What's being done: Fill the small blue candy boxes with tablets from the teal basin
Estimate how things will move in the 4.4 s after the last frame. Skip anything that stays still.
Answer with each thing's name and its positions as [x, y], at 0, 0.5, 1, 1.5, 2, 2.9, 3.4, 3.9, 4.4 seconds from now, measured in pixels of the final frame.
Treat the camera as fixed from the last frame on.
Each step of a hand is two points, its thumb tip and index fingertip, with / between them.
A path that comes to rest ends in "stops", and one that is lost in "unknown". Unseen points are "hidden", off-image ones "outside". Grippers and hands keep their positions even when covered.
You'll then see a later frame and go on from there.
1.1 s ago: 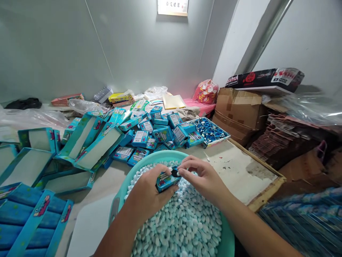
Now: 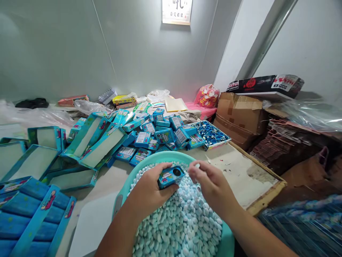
small blue candy box with round hole: [171, 176] [173, 179] [171, 179] [171, 179] [168, 179] [95, 215] stops
small blue candy box with round hole: hidden hidden hidden hidden hidden hidden hidden [138, 124] [153, 161]
left hand: [175, 185]/[173, 164] [178, 187]/[176, 166] [175, 185]/[174, 168] [175, 185]/[174, 168] [176, 186]/[175, 168] [96, 206]/[88, 189] [153, 132]/[148, 131] [146, 129]/[135, 120] [160, 163]/[142, 153]
right hand: [190, 166]/[191, 179] [179, 150]/[180, 157] [180, 154]/[172, 155] [184, 153]/[175, 159] [178, 173]/[170, 156] [169, 251]/[156, 196] [172, 220]/[166, 202] [165, 180]/[161, 170] [166, 204]/[159, 179]

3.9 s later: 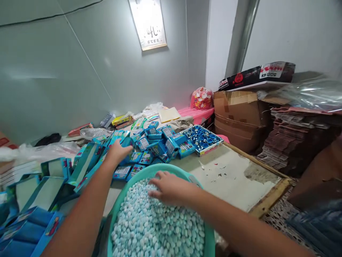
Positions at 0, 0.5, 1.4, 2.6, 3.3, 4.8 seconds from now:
small blue candy box with round hole: [125, 145] [135, 179] [144, 177] [153, 186] [155, 185] [156, 182]
left hand: [132, 148]/[123, 141] [138, 180]/[126, 172] [151, 174]/[147, 163] [153, 197]/[156, 193] [157, 194]/[158, 189] [158, 192]/[163, 185]
right hand: [146, 196]/[148, 185] [147, 221]/[148, 195] [150, 222]/[145, 212] [141, 169]/[148, 167] [148, 167]/[152, 168] [150, 166]/[147, 174]

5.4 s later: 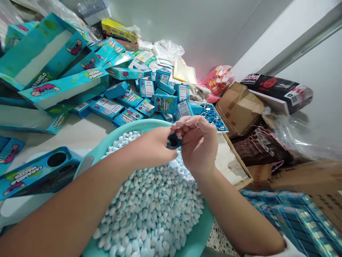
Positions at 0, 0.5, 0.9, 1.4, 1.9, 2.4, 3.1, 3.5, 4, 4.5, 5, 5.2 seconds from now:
small blue candy box with round hole: [174, 142] [169, 141] [171, 141] [171, 143] [175, 145] [175, 143] [175, 144] [171, 148] [167, 146] [168, 149] [163, 148] [165, 146]
left hand: [174, 148]/[180, 144] [173, 148]/[181, 141] [172, 148]/[180, 134] [173, 152]/[184, 138] [173, 156]/[177, 152] [176, 152]/[180, 150] [176, 153]/[183, 144] [164, 164]/[183, 145] [168, 160]/[178, 145] [171, 174]/[172, 147] [164, 172]/[163, 148] [172, 168]/[171, 147]
right hand: [199, 117]/[188, 126] [211, 117]/[201, 125] [161, 221]/[166, 166] [176, 169]/[172, 167] [190, 118]/[187, 128] [196, 122]/[189, 129] [206, 118]/[183, 127] [166, 151]/[163, 152] [174, 141]/[173, 140] [168, 143]/[168, 134] [160, 146]/[161, 133] [171, 142]/[168, 131]

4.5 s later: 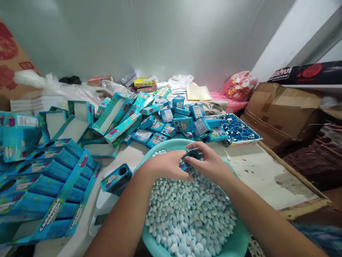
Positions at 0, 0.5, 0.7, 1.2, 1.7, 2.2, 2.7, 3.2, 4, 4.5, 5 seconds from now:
small blue candy box with round hole: [189, 160] [184, 160] [185, 158] [173, 139] [41, 230] [58, 244] [61, 240] stops
left hand: [193, 180]/[192, 159] [187, 178]/[186, 161] [192, 174]/[191, 159] [178, 145]/[176, 124] [43, 227]/[21, 210] [71, 241]/[56, 231] [92, 231]/[96, 223] [98, 244]/[95, 227] [96, 252]/[101, 233] [97, 254]/[99, 247] [98, 252]/outside
right hand: [187, 155]/[186, 148] [181, 158]/[181, 148] [190, 155]/[186, 146] [210, 136]/[197, 142] [180, 190]/[178, 176] [182, 177]/[184, 181] [183, 171]/[182, 170] [182, 173]/[182, 171] [182, 172]/[181, 167] [152, 197]/[142, 198] [155, 190]/[156, 196]

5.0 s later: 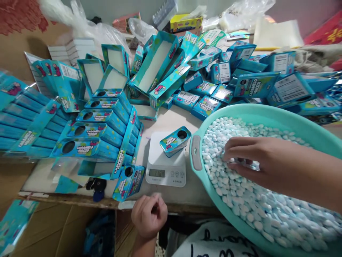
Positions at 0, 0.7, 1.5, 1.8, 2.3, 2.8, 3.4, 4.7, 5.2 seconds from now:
small blue candy box with round hole: [175, 141] [175, 141] [175, 141] [175, 141] [175, 141] [184, 126] [248, 116] [257, 133] [274, 129]
left hand: [157, 196]/[160, 200] [156, 196]/[159, 198] [157, 197]/[159, 197] [157, 196]/[160, 197] [160, 194]/[161, 195] [195, 130]/[177, 117] [264, 125]/[239, 106] [270, 140]/[266, 119] [281, 141]/[285, 116]
right hand: [228, 161]/[223, 166] [192, 142]/[186, 144] [219, 146]/[206, 139] [234, 155]/[218, 145] [240, 149]/[230, 151] [238, 181]/[222, 154] [317, 145]/[300, 144] outside/[339, 92] outside

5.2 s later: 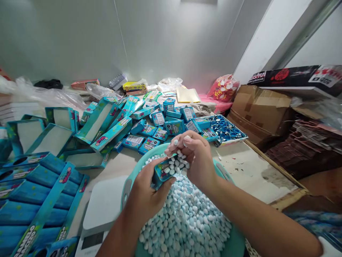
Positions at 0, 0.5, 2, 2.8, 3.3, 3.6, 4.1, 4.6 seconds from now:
small blue candy box with round hole: [167, 170] [171, 173] [158, 171] [87, 186] [98, 201] stops
left hand: [171, 178]/[167, 161] [171, 180]/[166, 163] [165, 175]/[157, 159] [99, 184]/[59, 173] unknown
right hand: [182, 140]/[180, 148] [183, 143]/[185, 151] [169, 157]/[162, 163] [158, 179]/[151, 164] [165, 191]/[161, 188] [167, 185]/[167, 189] [166, 179]/[165, 183] [165, 170]/[165, 174]

